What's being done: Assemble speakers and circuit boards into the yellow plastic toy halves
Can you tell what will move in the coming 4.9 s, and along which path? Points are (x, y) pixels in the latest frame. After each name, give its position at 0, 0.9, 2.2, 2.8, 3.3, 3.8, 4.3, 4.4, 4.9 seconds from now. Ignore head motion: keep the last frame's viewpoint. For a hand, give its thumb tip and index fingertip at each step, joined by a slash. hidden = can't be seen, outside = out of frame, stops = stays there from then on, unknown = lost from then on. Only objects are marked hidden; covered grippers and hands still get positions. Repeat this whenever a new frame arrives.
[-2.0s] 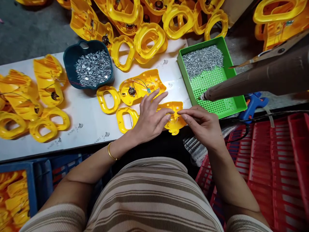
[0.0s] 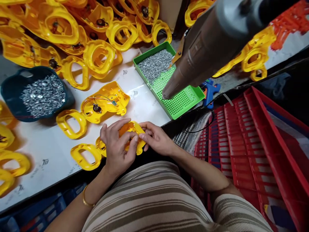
yellow plastic toy half: (111, 144) (108, 150) (107, 134) stops
yellow plastic toy half: (96, 109) (96, 109) (96, 109) (93, 102) (96, 103) (100, 104) stops
left hand: (136, 135)/(137, 138) (130, 135)/(137, 127) (84, 104)/(82, 99) (115, 91)/(119, 92) (119, 89)/(122, 89) (123, 90)/(124, 92) stops
right hand: (134, 135)/(135, 129) (133, 136)/(130, 128) (90, 81)/(92, 83) (107, 83)/(111, 81) (111, 80)/(118, 85) (123, 85)/(126, 85) (123, 86)/(125, 86) (124, 87)/(125, 85) (109, 82)/(120, 93)

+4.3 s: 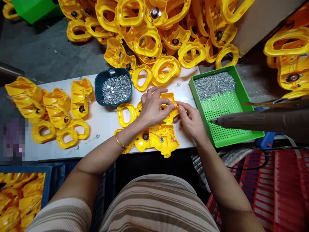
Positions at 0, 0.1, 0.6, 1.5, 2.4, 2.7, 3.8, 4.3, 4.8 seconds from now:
yellow plastic toy half: (145, 139) (145, 139) (145, 139) (145, 139) (148, 149) (146, 145) hidden outside outside
yellow plastic toy half: (148, 110) (148, 110) (149, 113) (146, 112) (149, 139) (148, 136) hidden outside outside
right hand: (176, 104)/(173, 101) (176, 105)/(173, 101) (170, 99)/(169, 108) (163, 109)/(165, 99) (176, 130)/(173, 122) (175, 123)/(173, 115) unknown

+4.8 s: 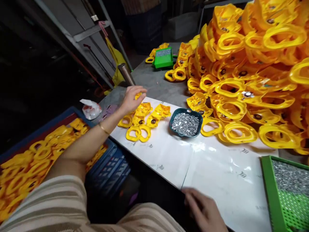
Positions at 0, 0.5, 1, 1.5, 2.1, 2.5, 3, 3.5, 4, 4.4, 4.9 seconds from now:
yellow plastic toy half: (154, 120) (154, 120) (151, 122) (214, 182) (224, 197) (229, 201) (229, 201) (229, 201) (229, 201) (229, 201) (226, 198)
yellow plastic toy half: (139, 119) (139, 119) (137, 125) (188, 171) (201, 178) (204, 180) stops
small round speaker with wires: (154, 121) (154, 121) (150, 124) (215, 187) (223, 199) (226, 202) (230, 206) (233, 211) (227, 207) (221, 198) (216, 193)
small round speaker with wires: (141, 122) (141, 122) (158, 141) (188, 174) hidden hidden hidden hidden hidden (198, 180) (198, 180)
left hand: (144, 95)/(147, 93) (137, 131)/(134, 124) (145, 146)/(142, 140) (188, 204)/(185, 195) (204, 191)/(205, 177) (221, 189)/(221, 185) (234, 195)/(230, 191) (239, 209)/(229, 196) (232, 204)/(223, 193) (210, 202)/(221, 188) (208, 205)/(222, 183)
right hand: (183, 193)/(180, 194) (146, 133)/(151, 133) (148, 143)/(149, 137) (209, 217)/(208, 200) (232, 216)/(228, 204) (225, 208)/(222, 199) (227, 213)/(233, 212) (229, 212)/(233, 202) (226, 209)/(227, 200) (221, 199)/(221, 194) (216, 195)/(218, 191)

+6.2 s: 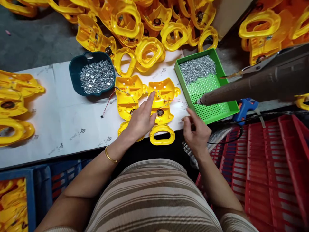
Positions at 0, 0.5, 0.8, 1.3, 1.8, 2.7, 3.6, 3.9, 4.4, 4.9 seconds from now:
yellow plastic toy half: (161, 110) (160, 112) (161, 112) (159, 112) (158, 111) (157, 111) (161, 110) (161, 109) (160, 109) (159, 103)
yellow plastic toy half: (129, 108) (129, 108) (129, 108) (129, 108) (129, 108) (129, 108) (129, 108) (129, 108) (129, 108) (117, 109)
small round speaker with wires: (160, 113) (159, 114) (158, 114) (156, 113) stops
small round speaker with wires: (133, 112) (133, 112) (133, 112) (133, 112) (133, 112) (133, 112) (133, 112) (133, 112) (133, 112) (126, 110)
small circuit board with wires: (117, 88) (117, 88) (117, 88) (117, 88) (117, 88) (117, 88) (117, 88) (117, 88) (117, 88) (109, 84)
left hand: (154, 113)/(156, 91) (154, 114)/(153, 94) (164, 120)/(165, 117) (158, 117)/(160, 112) (157, 129)/(158, 125) (157, 126)/(159, 123) (155, 145)/(160, 135) (156, 142)/(157, 138) (162, 145)/(161, 138) (132, 129)/(130, 124)
right hand: (183, 119)/(184, 107) (175, 121)/(175, 119) (171, 123)/(168, 121) (167, 119)/(167, 119) (159, 124)/(161, 123) (156, 122)/(156, 123) (162, 122)/(162, 120) (161, 121)/(160, 119) (165, 129)/(160, 121) (170, 118)/(165, 110)

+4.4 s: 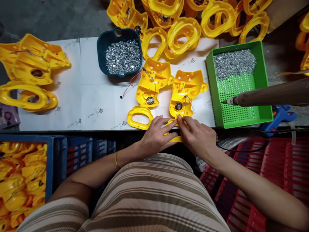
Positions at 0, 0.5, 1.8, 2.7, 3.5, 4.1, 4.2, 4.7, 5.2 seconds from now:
yellow plastic toy half: (181, 104) (182, 98) stops
small circuit board with wires: (144, 70) (140, 67) (139, 78) (139, 78) (139, 78) (141, 77) (141, 77) (142, 76) (147, 72)
left hand: (176, 141)/(176, 134) (150, 119)/(149, 114) (148, 94)/(150, 98) (150, 104)/(141, 84) (153, 103)/(137, 77) (152, 104)/(137, 73) (152, 104)/(137, 72) (121, 95)/(123, 90) (136, 101)/(138, 102)
right hand: (183, 126)/(179, 117) (195, 115)/(191, 105) (150, 104)/(149, 96) (153, 101)/(157, 99) (156, 102)/(157, 99) (156, 100)/(157, 102) (156, 100)/(156, 102) (158, 100)/(157, 93) (143, 109)/(143, 105)

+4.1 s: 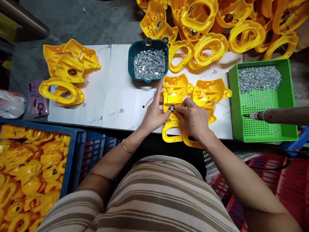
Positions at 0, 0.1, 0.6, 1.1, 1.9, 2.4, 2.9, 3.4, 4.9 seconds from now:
small circuit board with wires: (165, 86) (165, 86) (166, 85) (174, 83) (169, 84) (169, 84) (169, 84) (169, 84) (181, 92)
left hand: (170, 111)/(161, 82) (170, 111)/(161, 81) (144, 100)/(146, 96) (160, 109)/(160, 109) (170, 127)/(165, 121) (168, 125)/(165, 123) (168, 126)/(165, 123) (165, 110)/(160, 108) (186, 101)/(183, 81)
right hand: (175, 108)/(174, 109) (175, 108)/(174, 109) (181, 109)/(179, 103) (169, 118)/(166, 112) (175, 116)/(173, 115) (172, 116)/(172, 115) (172, 122)/(172, 116) (174, 128)/(172, 115) (186, 90)/(185, 94)

